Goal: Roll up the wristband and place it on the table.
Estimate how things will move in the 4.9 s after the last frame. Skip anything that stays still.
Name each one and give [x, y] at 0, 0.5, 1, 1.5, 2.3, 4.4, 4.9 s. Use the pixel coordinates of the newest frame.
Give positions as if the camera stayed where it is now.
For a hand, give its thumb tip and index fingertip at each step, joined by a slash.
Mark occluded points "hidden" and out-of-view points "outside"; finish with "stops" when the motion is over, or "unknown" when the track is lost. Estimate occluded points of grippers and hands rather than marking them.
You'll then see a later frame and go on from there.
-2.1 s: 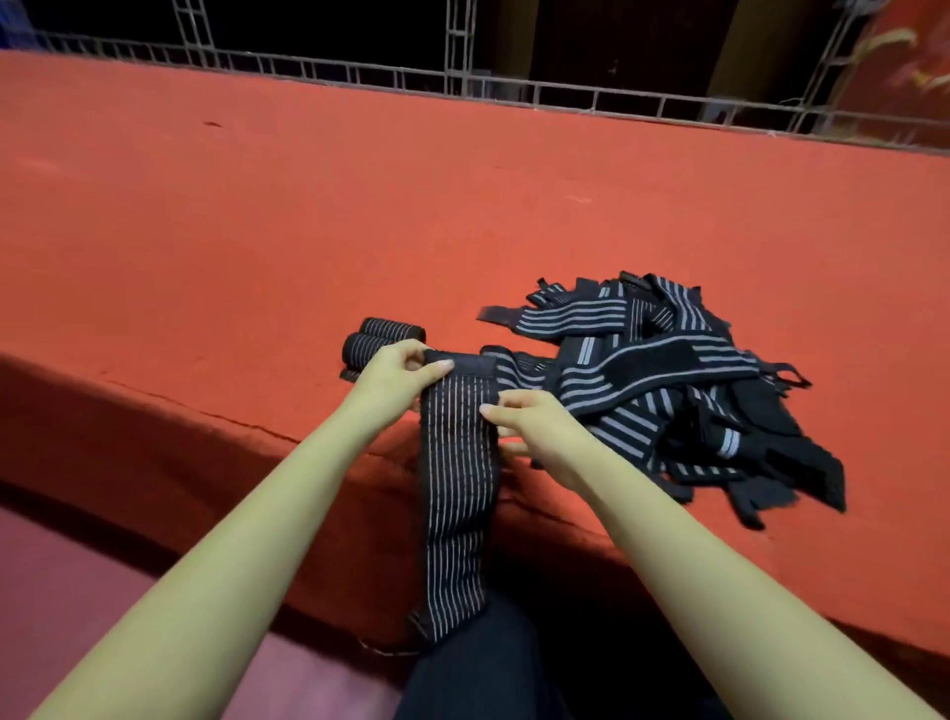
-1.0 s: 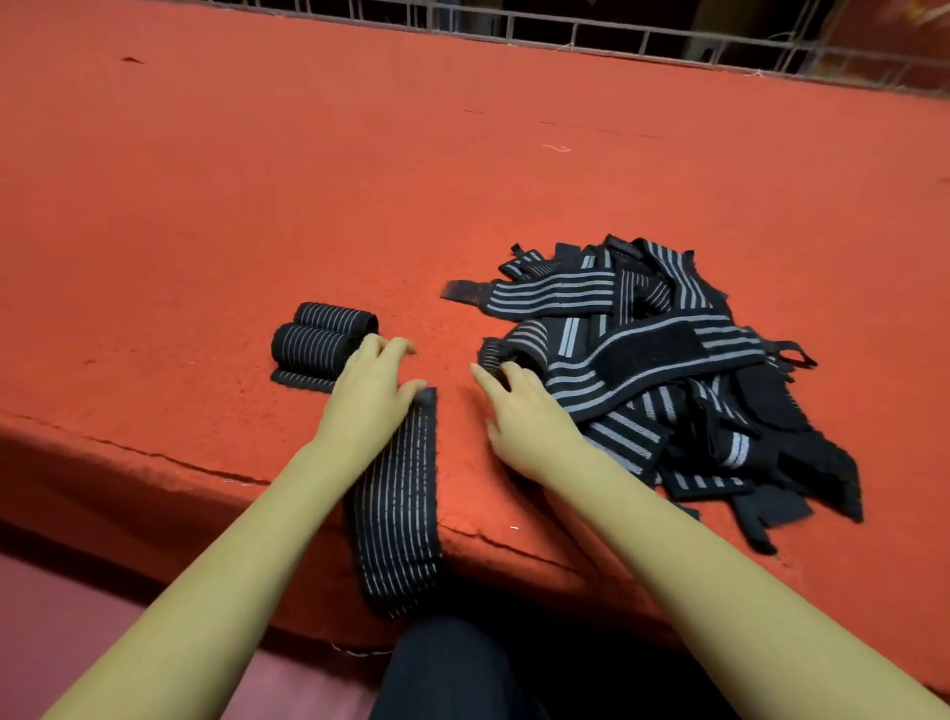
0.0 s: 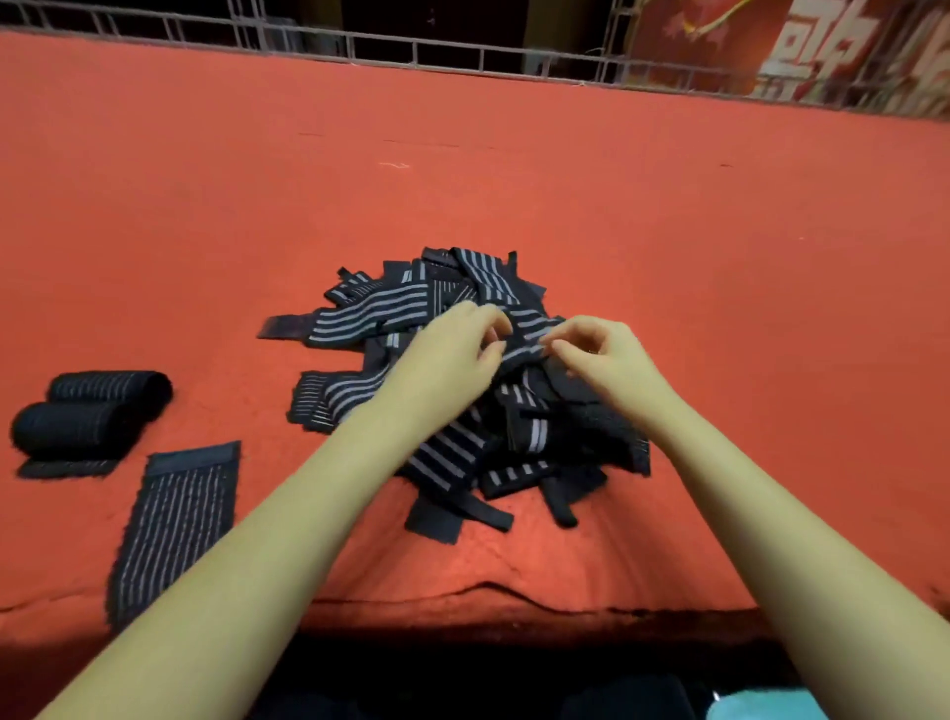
black pinstriped wristband with velcro patch: hidden hidden hidden hidden [521, 289] [604, 276] [747, 233]
black wristband with wide grey stripes: [520, 334] [491, 350] [491, 350] [558, 359] [514, 388] stops
left hand: [500, 337]/[506, 328] [584, 402]/[572, 373] [590, 372]/[588, 367] [579, 291]/[572, 291] [512, 280]/[499, 268] [606, 247]/[595, 237] [754, 152]/[725, 118]
right hand: [553, 350]/[540, 349] [583, 411]/[583, 387] [620, 388]/[614, 383] [640, 352]/[605, 342] [529, 283]/[533, 283] [620, 236]/[621, 233] [807, 179]/[792, 171]

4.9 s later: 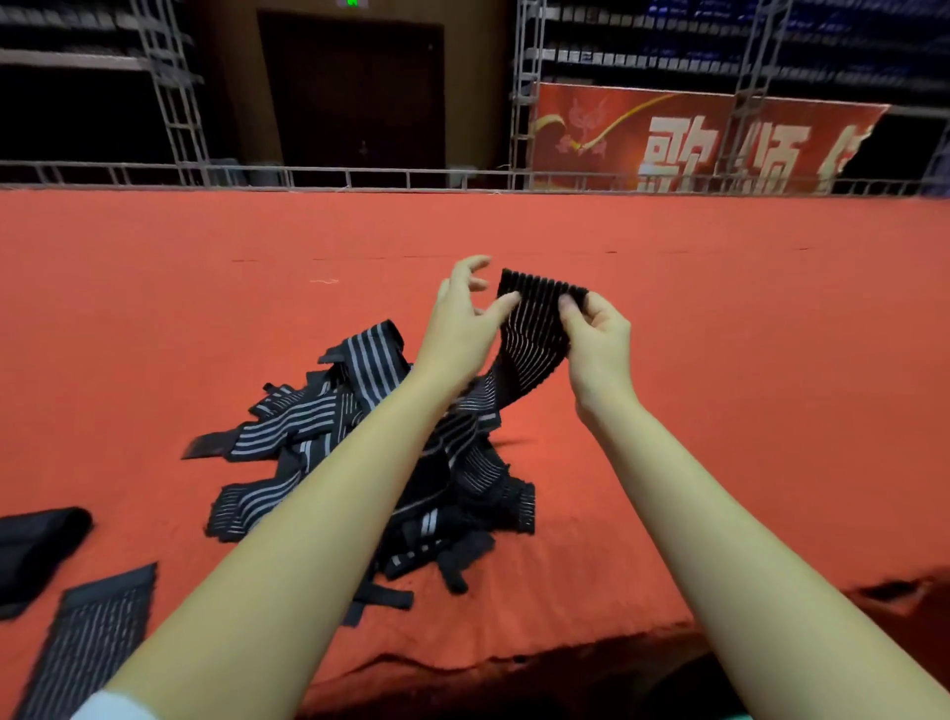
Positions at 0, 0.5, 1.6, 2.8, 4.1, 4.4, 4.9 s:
black pinstriped wristband with velcro patch: [531, 338] [568, 411] [561, 419] [447, 482] outside outside outside
black wristband with wide grey stripes: [423, 475] hidden [357, 515] [368, 530] stops
left hand: [515, 289]/[500, 267] [540, 271]/[524, 271] [347, 421]/[361, 415] [399, 333]/[400, 347] [72, 587]/[72, 597] [62, 595]/[70, 599] [58, 592]/[63, 597]
right hand: [562, 299]/[549, 296] [604, 241]/[580, 240] [624, 379]/[617, 384] [443, 328]/[426, 327] [141, 590]/[137, 605] [130, 582]/[120, 591] [129, 583]/[131, 581]

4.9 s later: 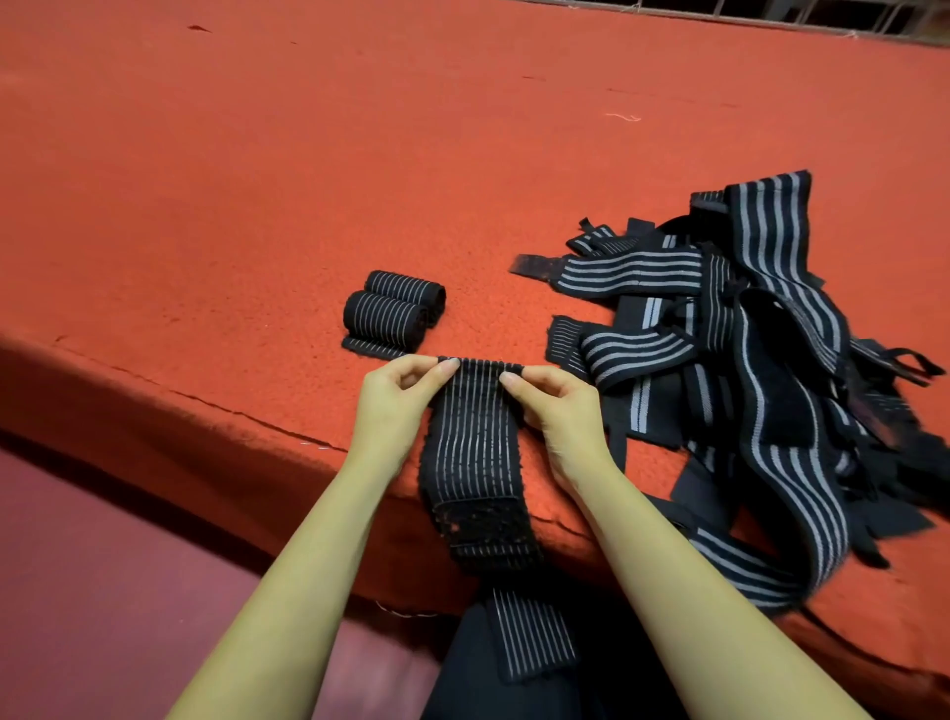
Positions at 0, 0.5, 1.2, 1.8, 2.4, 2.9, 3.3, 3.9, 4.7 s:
black pinstriped wristband with velcro patch: [479, 508] [479, 510] [478, 514] [475, 517] [478, 511] [481, 499] [483, 492] [479, 485] [481, 481]
left hand: [454, 361]/[457, 367] [455, 367]/[446, 349] [488, 377]/[496, 372] [473, 379]/[479, 374] [469, 385]/[481, 366] [478, 382]/[478, 373] [472, 362]/[483, 378] [481, 354]/[484, 366] [494, 367]/[497, 376]
right hand: [503, 378]/[506, 378] [503, 389]/[516, 353] [500, 379]/[501, 380] [502, 372]/[502, 370] [498, 375]/[493, 374] [498, 377]/[498, 369] [501, 376]/[500, 373] [506, 369]/[509, 368] [498, 381]/[501, 372]

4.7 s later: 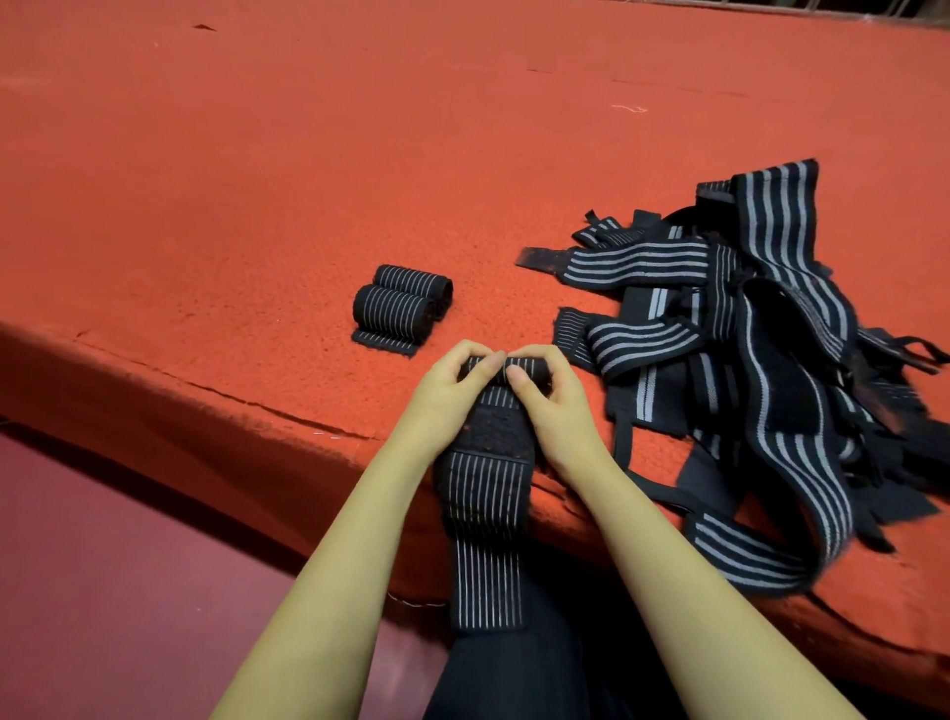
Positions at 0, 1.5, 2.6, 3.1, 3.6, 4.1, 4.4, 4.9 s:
black pinstriped wristband with velcro patch: [488, 468] [487, 446] [484, 442] [485, 433] [487, 431] [488, 422] stops
left hand: [501, 356]/[504, 366] [483, 361]/[490, 354] [486, 358]/[484, 350] [491, 355]/[488, 354] [491, 348]/[488, 351] [494, 350]/[495, 347] [490, 363]/[490, 355] [497, 359]/[492, 354]
right hand: [505, 371]/[508, 362] [516, 353]/[508, 359] [510, 357]/[506, 359] [496, 373]/[508, 355] [505, 372]/[513, 356] [509, 366]/[514, 356] [504, 361]/[506, 358] [515, 357]/[517, 353]

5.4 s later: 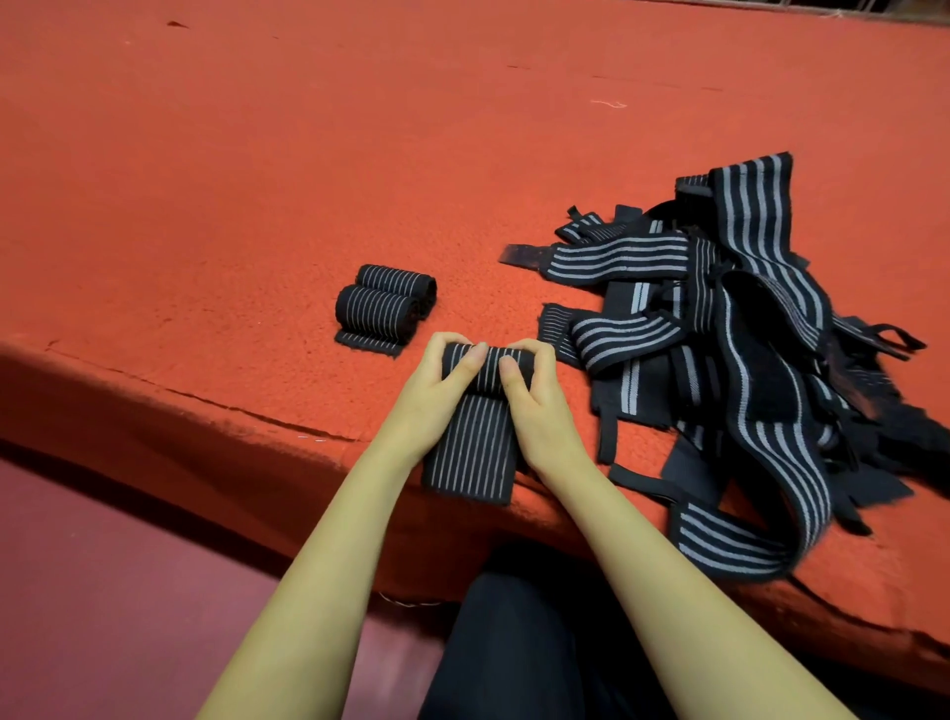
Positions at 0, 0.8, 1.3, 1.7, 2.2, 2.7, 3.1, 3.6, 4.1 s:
black pinstriped wristband with velcro patch: [478, 411] [480, 394] [479, 380] [475, 371] [439, 371] [356, 338] stops
left hand: [487, 348]/[480, 350] [476, 354]/[478, 349] [475, 357]/[468, 338] [467, 359]/[463, 341] [424, 393]/[423, 343] [340, 354]/[341, 303] [334, 352]/[340, 309] [332, 316]/[337, 283] [683, 340]/[667, 309]
right hand: [499, 360]/[504, 350] [489, 368]/[495, 356] [490, 365]/[501, 351] [483, 368]/[499, 349] [447, 388]/[462, 357] [375, 362]/[391, 329] [374, 357]/[390, 325] [419, 345]/[432, 298] [760, 344]/[751, 315]

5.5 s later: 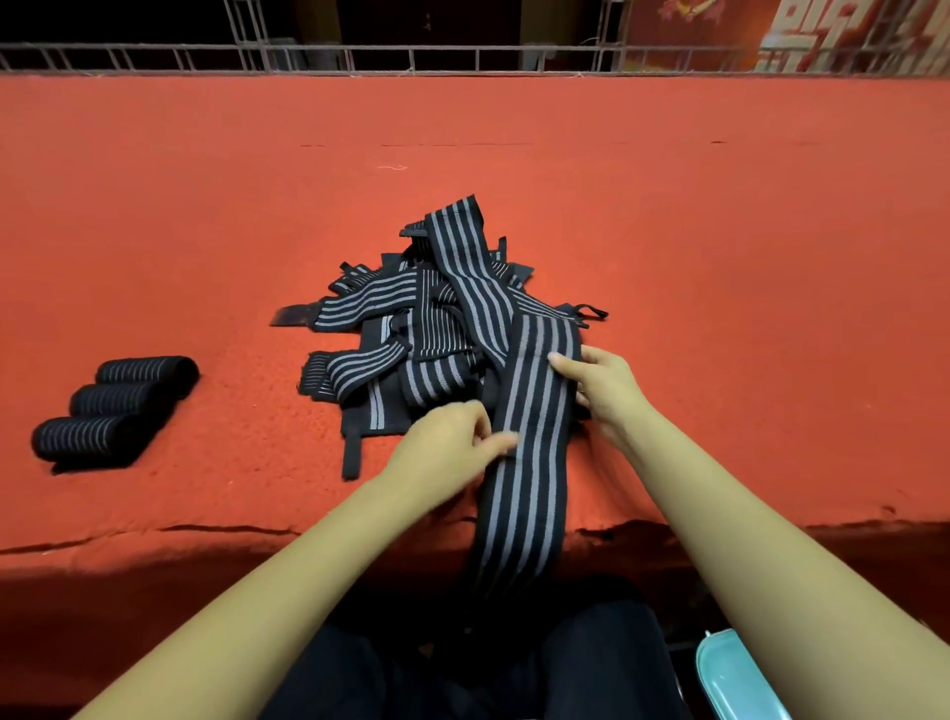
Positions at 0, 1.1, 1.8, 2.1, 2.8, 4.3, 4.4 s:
black wristband with wide grey stripes: [530, 445] [497, 459] [389, 474] [257, 456] [267, 470] [258, 430] [258, 430]
black wristband with wide grey stripes: [475, 282] [475, 282] [475, 282] [475, 282] [475, 282] [511, 363] [514, 378]
left hand: [516, 433]/[485, 440] [468, 344]/[454, 356] [358, 358]/[357, 352] [259, 315]/[248, 317] [243, 369]/[223, 355] [513, 325]/[506, 320] [500, 309]/[478, 286]
right hand: [547, 359]/[546, 350] [503, 371]/[503, 343] [383, 413]/[381, 411] [272, 419]/[276, 414] [267, 419]/[281, 391] [520, 343]/[539, 347] [515, 332]/[524, 340]

